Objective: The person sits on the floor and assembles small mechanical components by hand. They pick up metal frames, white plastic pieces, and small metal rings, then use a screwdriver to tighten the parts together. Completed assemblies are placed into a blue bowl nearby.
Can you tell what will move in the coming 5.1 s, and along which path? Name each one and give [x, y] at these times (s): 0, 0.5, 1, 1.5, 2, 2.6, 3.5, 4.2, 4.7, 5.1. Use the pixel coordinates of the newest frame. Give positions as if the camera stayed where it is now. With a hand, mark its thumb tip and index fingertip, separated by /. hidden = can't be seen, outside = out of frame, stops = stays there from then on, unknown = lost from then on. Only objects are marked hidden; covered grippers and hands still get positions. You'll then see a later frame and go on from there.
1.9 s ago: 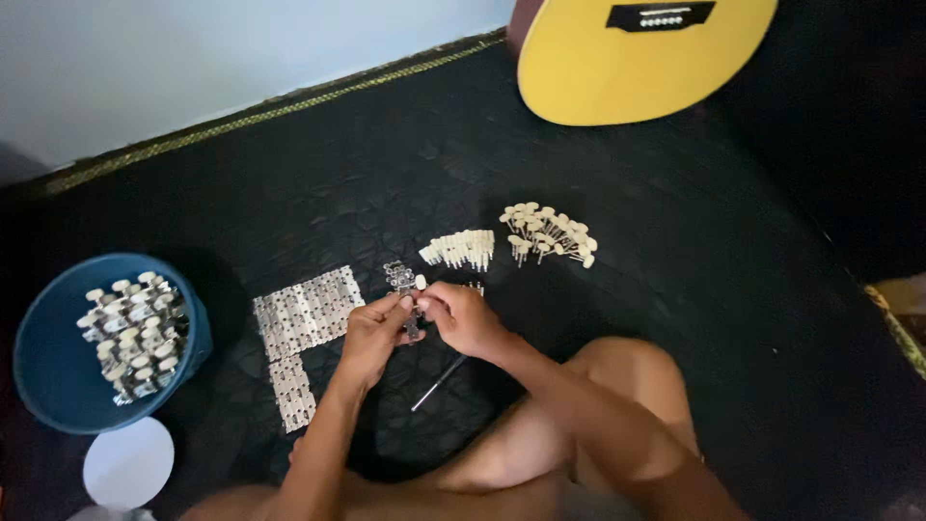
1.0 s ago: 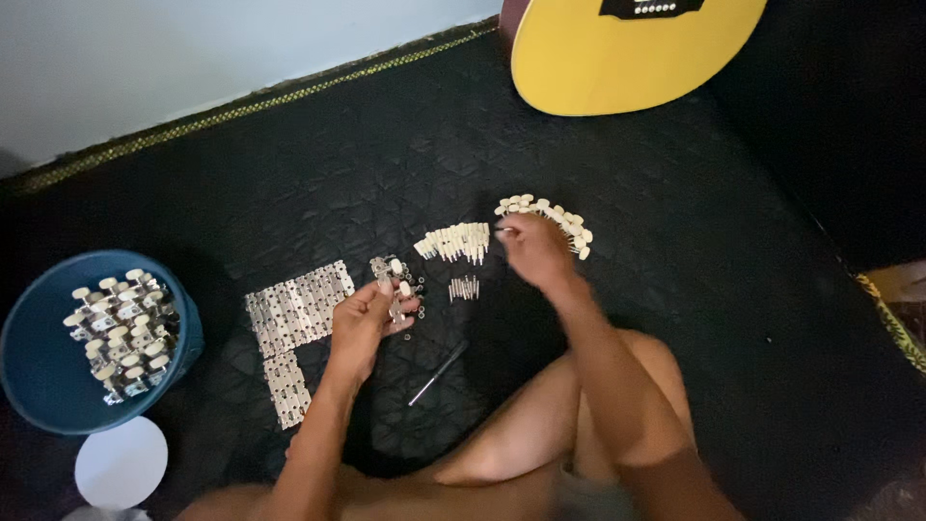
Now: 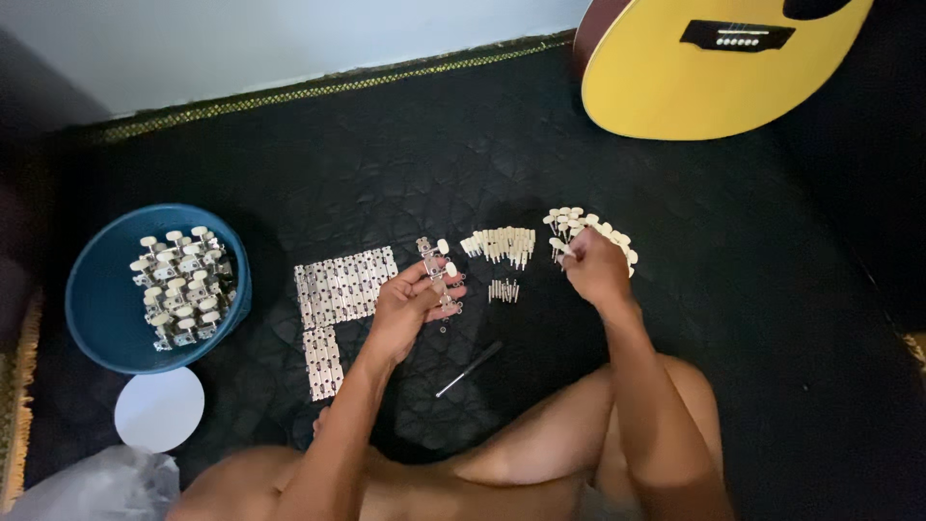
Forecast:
tuning peg with cream knob: [561, 249] [473, 284] [465, 292] [464, 297] [465, 298] [466, 298] [461, 292] [460, 291] [463, 287] [465, 284]
right hand: [563, 262]/[568, 253] [476, 289]/[475, 277] [466, 295]/[462, 283] [465, 298]/[458, 289] [464, 299]/[457, 291] [467, 293]/[457, 292] [461, 289]/[458, 291] [531, 271]/[524, 265] [516, 292]/[511, 277] [513, 294]/[516, 287]

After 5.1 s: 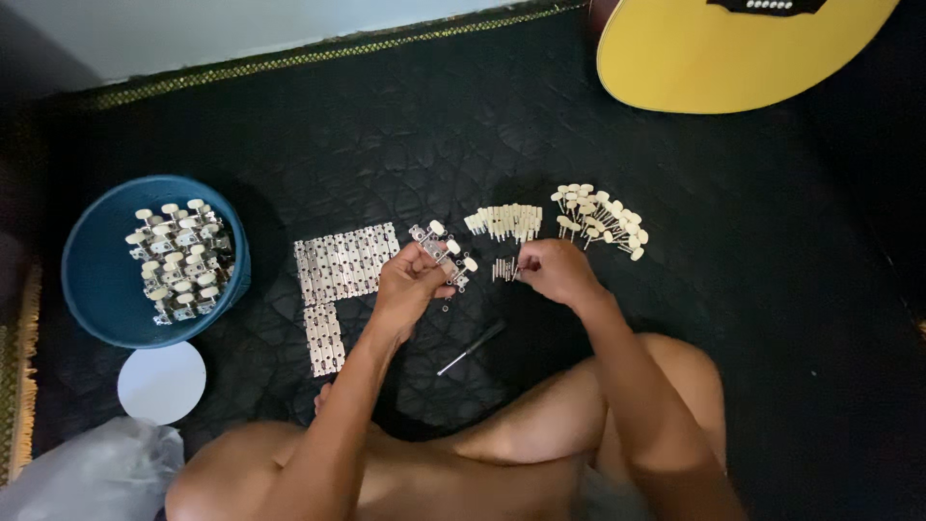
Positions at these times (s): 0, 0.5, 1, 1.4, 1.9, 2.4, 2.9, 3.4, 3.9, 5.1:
metal guitar tuner plate assembly: [440, 256] [443, 257] [458, 255] [498, 260] [465, 283] [461, 284] [464, 288] [462, 283] [444, 275] [442, 266]
tuning peg with cream knob: [469, 265] [474, 253] [485, 234] [509, 228] [460, 256] [452, 254] [458, 257] [457, 260] [432, 249] [427, 247]
left hand: [451, 267]/[445, 249] [458, 266]/[446, 253] [448, 253]/[460, 262] [448, 272]/[455, 255] [475, 281]/[480, 280] [464, 272]/[475, 272] [471, 274]/[479, 274] [467, 280]/[468, 270] [447, 268]/[457, 273] [438, 265]/[452, 272]
right hand: [519, 275]/[522, 268] [488, 271]/[482, 250] [496, 246]/[489, 239] [531, 222]/[523, 219] [486, 248]/[479, 246] [477, 264]/[468, 264] [471, 269]/[462, 266] [468, 276]/[465, 267] [458, 270]/[454, 262] [453, 306]/[460, 308]

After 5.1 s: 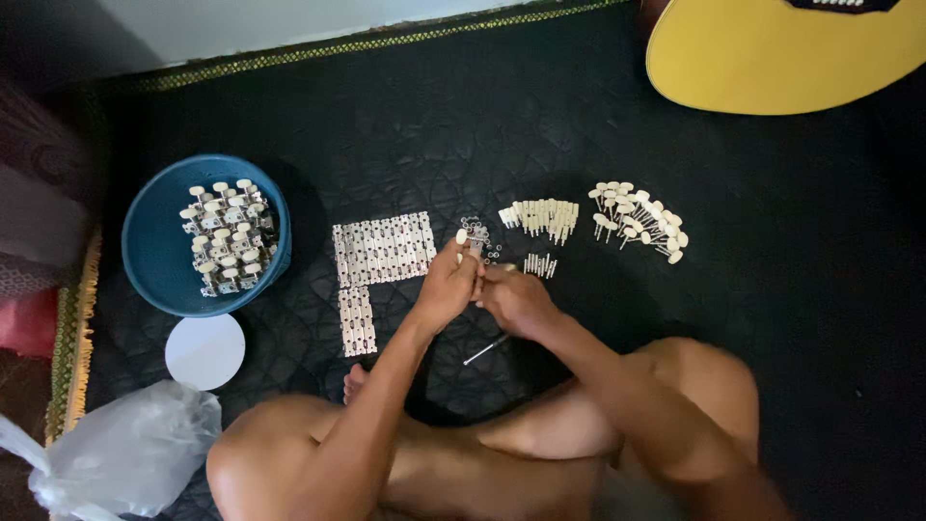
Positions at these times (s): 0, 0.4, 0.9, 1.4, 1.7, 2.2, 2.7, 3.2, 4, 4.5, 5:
tuning peg with cream knob: [462, 236] [467, 246] [475, 251] [477, 255] [479, 255] [479, 256] [479, 256] [478, 257] [460, 246] [451, 241] [461, 245]
black-handled screwdriver: [492, 346] [492, 346] [492, 346] [492, 346] [492, 346] [492, 346] [492, 346] [492, 346] [492, 346] [491, 336] [521, 237]
left hand: [471, 254]/[484, 262] [474, 263]/[482, 261] [480, 266]/[489, 266] [482, 269]/[488, 269] [485, 272]/[487, 268] [489, 273]/[496, 276] [490, 272]/[498, 276] [488, 274]/[496, 276] [473, 260]/[482, 268] [464, 258]/[471, 257] [466, 262]/[474, 264]
right hand: [483, 297]/[489, 299] [502, 254]/[496, 249] [496, 259]/[486, 257] [493, 265]/[490, 261] [498, 265]/[502, 258] [497, 267]/[498, 255] [500, 268]/[498, 255] [500, 269]/[498, 256] [504, 286]/[496, 279] [504, 341]/[499, 334] [540, 237]/[521, 228]

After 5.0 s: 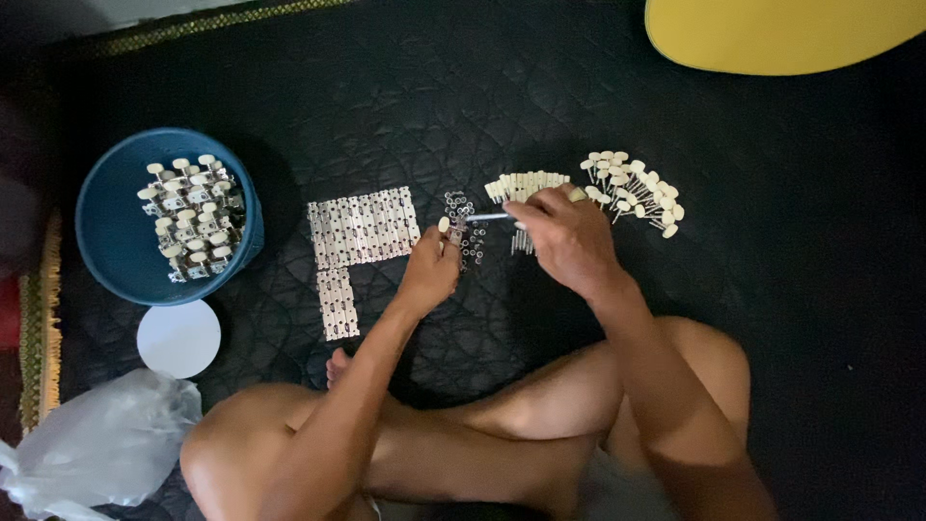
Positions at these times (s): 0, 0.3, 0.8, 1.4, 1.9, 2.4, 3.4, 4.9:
black-handled screwdriver: [506, 216] [503, 223] [500, 229] [499, 230] [498, 233] [490, 246] stops
left hand: [449, 243]/[459, 244] [453, 247]/[458, 247] [455, 249]/[459, 246] [455, 250]/[459, 249] [454, 249]/[453, 244] [452, 246]/[445, 235] [449, 243]/[439, 223] [445, 241]/[433, 217]
right hand: [526, 216]/[506, 207] [515, 223]/[501, 222] [512, 228]/[499, 227] [513, 230]/[500, 228] [515, 236]/[497, 231] [501, 255]/[487, 249] [491, 260]/[496, 245] [499, 244]/[497, 253]

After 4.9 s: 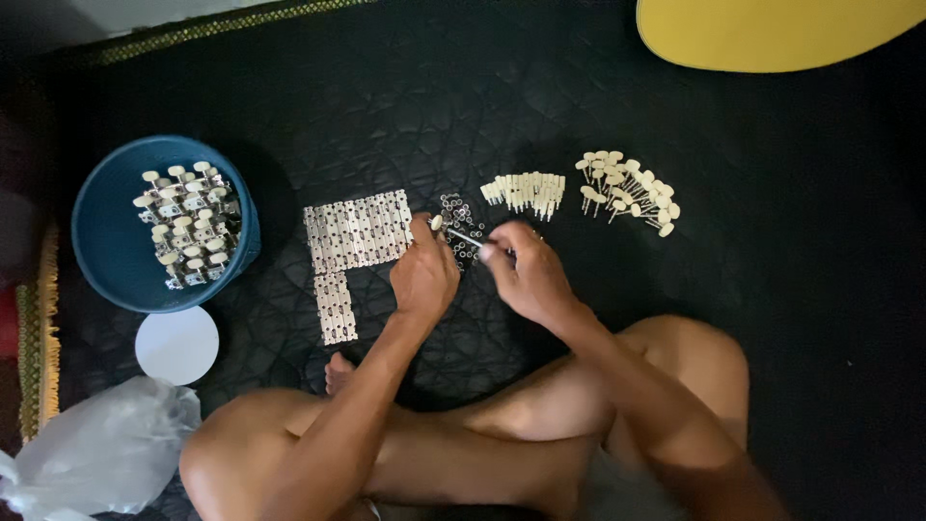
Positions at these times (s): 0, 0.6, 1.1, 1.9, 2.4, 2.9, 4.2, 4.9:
right hand: [495, 244]/[494, 253] [491, 246]/[492, 245] [486, 248]/[488, 236] [489, 256]/[499, 232] [495, 244]/[492, 238] [486, 253]/[493, 234] [493, 246]/[489, 245] [495, 251]/[481, 252]

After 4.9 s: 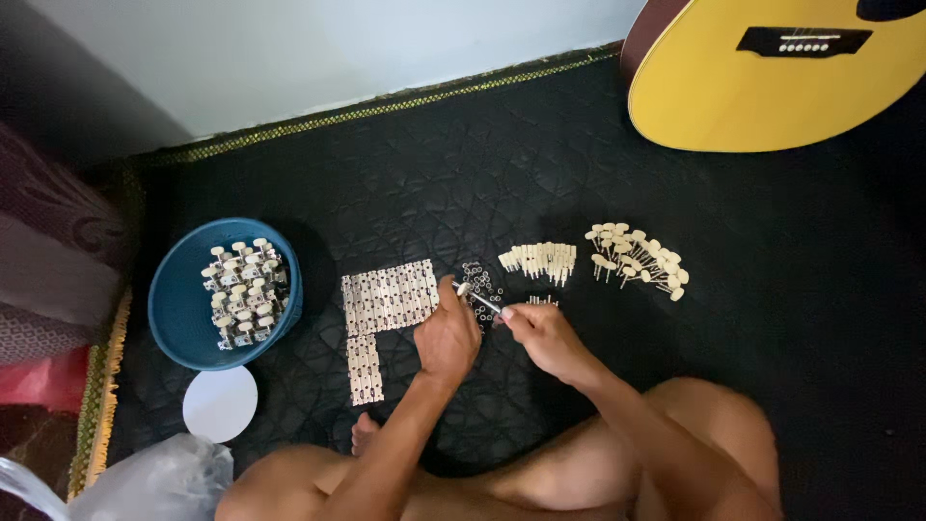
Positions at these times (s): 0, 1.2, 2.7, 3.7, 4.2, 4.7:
metal guitar tuner plate assembly: [466, 298] [483, 325] [472, 315] [469, 322] [483, 315] [402, 271]
black-handled screwdriver: [503, 311] [504, 403] stops
left hand: [465, 307]/[448, 278] [503, 340]/[497, 323] [471, 293]/[476, 274] [471, 298]/[480, 293] [485, 298]/[491, 287] [380, 286]/[366, 252]
right hand: [510, 315]/[498, 317] [505, 327]/[496, 319] [487, 331]/[493, 347] [485, 329]/[473, 311] [499, 323]/[494, 327] [411, 268]/[412, 281]

